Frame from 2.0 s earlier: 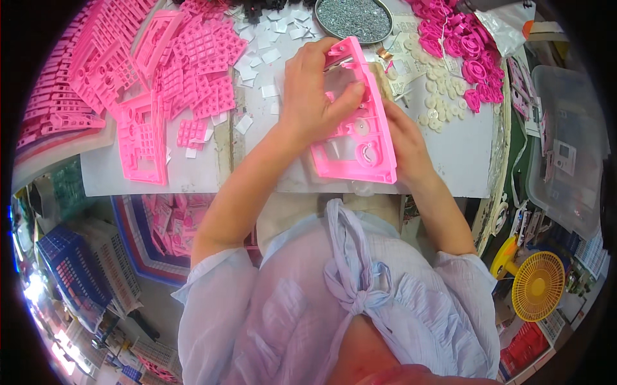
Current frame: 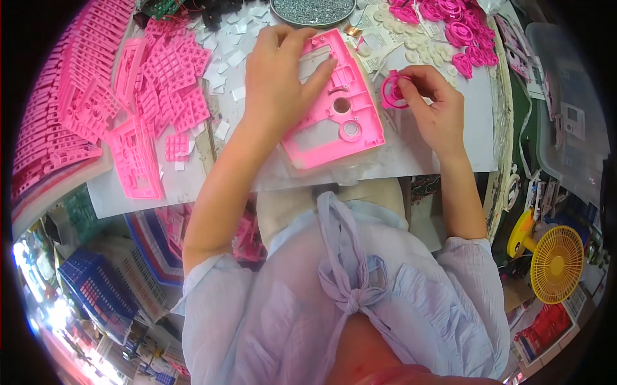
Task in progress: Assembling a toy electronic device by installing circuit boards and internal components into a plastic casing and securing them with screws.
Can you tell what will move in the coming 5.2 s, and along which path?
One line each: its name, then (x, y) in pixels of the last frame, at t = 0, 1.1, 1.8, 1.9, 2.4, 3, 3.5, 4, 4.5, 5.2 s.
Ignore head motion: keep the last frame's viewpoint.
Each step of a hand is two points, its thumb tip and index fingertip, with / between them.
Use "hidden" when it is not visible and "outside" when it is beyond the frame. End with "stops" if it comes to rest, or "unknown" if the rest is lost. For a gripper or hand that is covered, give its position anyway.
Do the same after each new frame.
pink plastic toy casing: (330, 101) (277, 92) (325, 106) (324, 107) (313, 104) (316, 106) (319, 106) (320, 106) (319, 102) (326, 106)
magenta plastic dial: (391, 90) (343, 117) (341, 109) stops
small white plastic disc: (318, 140) (318, 140) (318, 140) (318, 140) (318, 140) (362, 119) (380, 122) (390, 104) (394, 103) (392, 97)
left hand: (330, 64)/(314, 32) (248, 41)/(234, 27) (326, 60)/(313, 42) (324, 62)/(312, 44) (309, 160)/(309, 149) (314, 165)/(314, 145) (322, 145)/(329, 125) (324, 144)/(334, 123) (342, 141)/(342, 105) (345, 144)/(351, 111)
right hand: (400, 82)/(400, 73) (344, 96)/(351, 86) (358, 111)/(360, 87) (358, 110)/(359, 86) (345, 129)/(347, 116) (374, 118)/(377, 112) (390, 122)/(391, 114) (402, 104)/(400, 96) (403, 102)/(406, 96) (399, 96)/(402, 91)

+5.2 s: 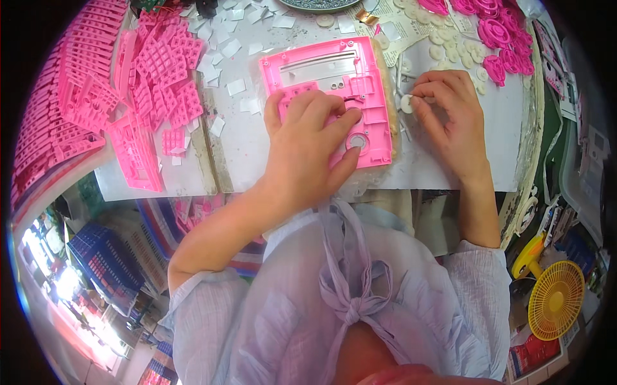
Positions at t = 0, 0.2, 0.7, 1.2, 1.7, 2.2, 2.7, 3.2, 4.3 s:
small white plastic disc: (407, 104) (406, 113) (354, 138) (355, 136) (347, 117) (343, 115) (355, 116) stops
left hand: (349, 151)/(358, 114) (341, 144)/(347, 114) (338, 139)/(343, 116) (340, 138)/(344, 117) (335, 137)/(342, 118) (340, 138)/(351, 119) (338, 146)/(354, 124) (331, 153)/(352, 125) (328, 148)/(353, 125)
right hand: (417, 101)/(421, 94) (414, 110)/(416, 101) (374, 139)/(366, 125) (379, 127)/(369, 113) (372, 112)/(372, 102) (368, 113)/(365, 95) (423, 123)/(428, 110) (430, 129)/(434, 119) (406, 122)/(407, 108)

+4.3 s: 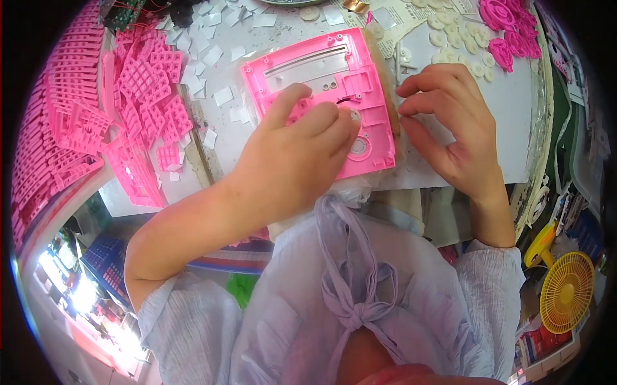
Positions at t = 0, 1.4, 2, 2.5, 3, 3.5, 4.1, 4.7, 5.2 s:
left hand: (327, 153)/(353, 126) (332, 155)/(350, 129) (331, 149)/(359, 132) (328, 154)/(356, 134) (331, 157)/(354, 134) (334, 159)/(351, 138) (335, 152)/(351, 131) (326, 136)/(359, 116) (333, 143)/(359, 121)
right hand: (409, 121)/(410, 106) (384, 146)/(366, 115) (408, 109)/(394, 84) (456, 88)/(449, 64) (418, 91)/(408, 67) (372, 123)/(370, 113) (359, 108)/(364, 95) (361, 96)/(366, 72) unknown

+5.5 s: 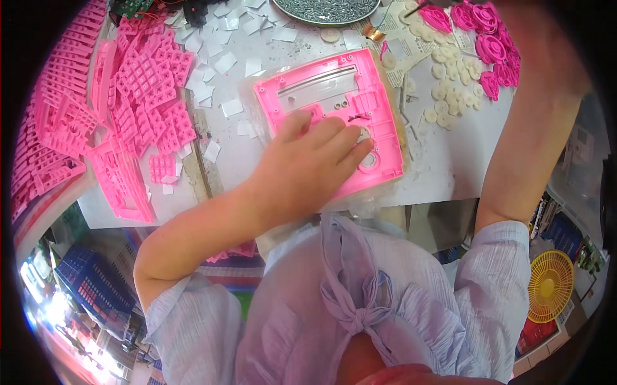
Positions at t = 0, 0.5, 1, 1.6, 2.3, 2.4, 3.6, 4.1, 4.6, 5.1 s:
small white plastic disc: (362, 135) (362, 138) (362, 139) (355, 142) (344, 145) (344, 144) (343, 140) (364, 137) stops
gray electric screwdriver: hidden (538, 82) (515, 85) (521, 130) (497, 108) (493, 101) (492, 142) (528, 134) (535, 145) (536, 148)
left hand: (341, 165)/(365, 146) (341, 168)/(364, 148) (341, 169)/(364, 149) (351, 136)/(360, 126) (338, 140)/(346, 126) (338, 138)/(344, 124) (337, 134)/(343, 121) (356, 127)/(358, 120) (349, 148)/(361, 132) (343, 160)/(356, 140)

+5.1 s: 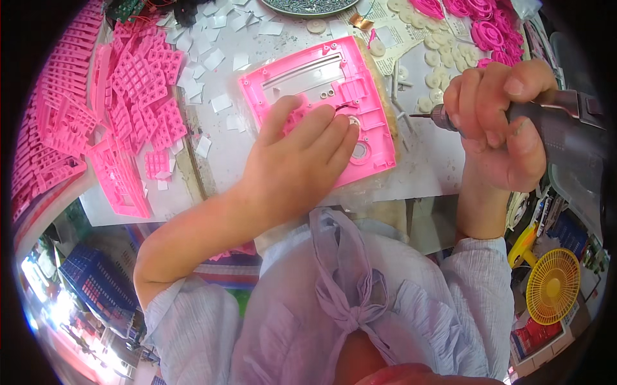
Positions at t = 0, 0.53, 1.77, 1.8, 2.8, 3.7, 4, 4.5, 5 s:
gray electric screwdriver: (538, 130) (535, 126) (513, 27) (521, 35) hidden (531, 128) (510, 123) (498, 108) (478, 122)
left hand: (333, 152)/(346, 131) (330, 160)/(346, 129) (329, 147)/(342, 112) (339, 143)/(351, 104) unknown
right hand: (525, 151)/(513, 84) (521, 153)/(507, 84) (442, 31)/(454, 11) (449, 31)/(461, 11) (422, 62)/(433, 22) (484, 138)/(489, 68) (444, 125)/(455, 61) (444, 117)/(452, 49) (384, 137)/(409, 84)

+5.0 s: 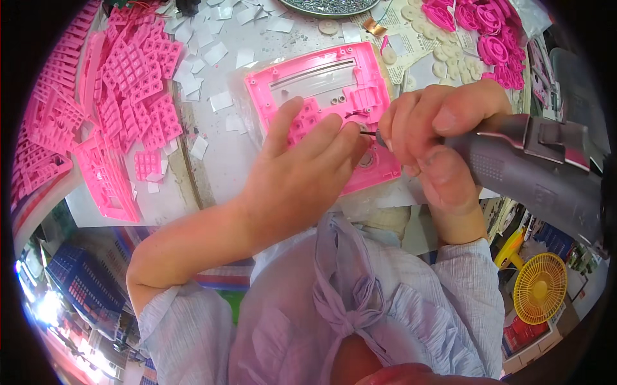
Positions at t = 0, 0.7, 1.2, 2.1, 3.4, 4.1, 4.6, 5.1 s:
gray electric screwdriver: (506, 159) (494, 176) (575, 90) hidden hidden hidden hidden hidden
circuit board with wires: hidden hidden hidden hidden hidden hidden (96, 48) (250, 97)
left hand: (348, 160)/(342, 154) (337, 163)/(353, 147) (302, 206)/(307, 187) (279, 166)/(279, 145) unknown
right hand: (414, 160)/(440, 108) (393, 160)/(404, 108) unknown

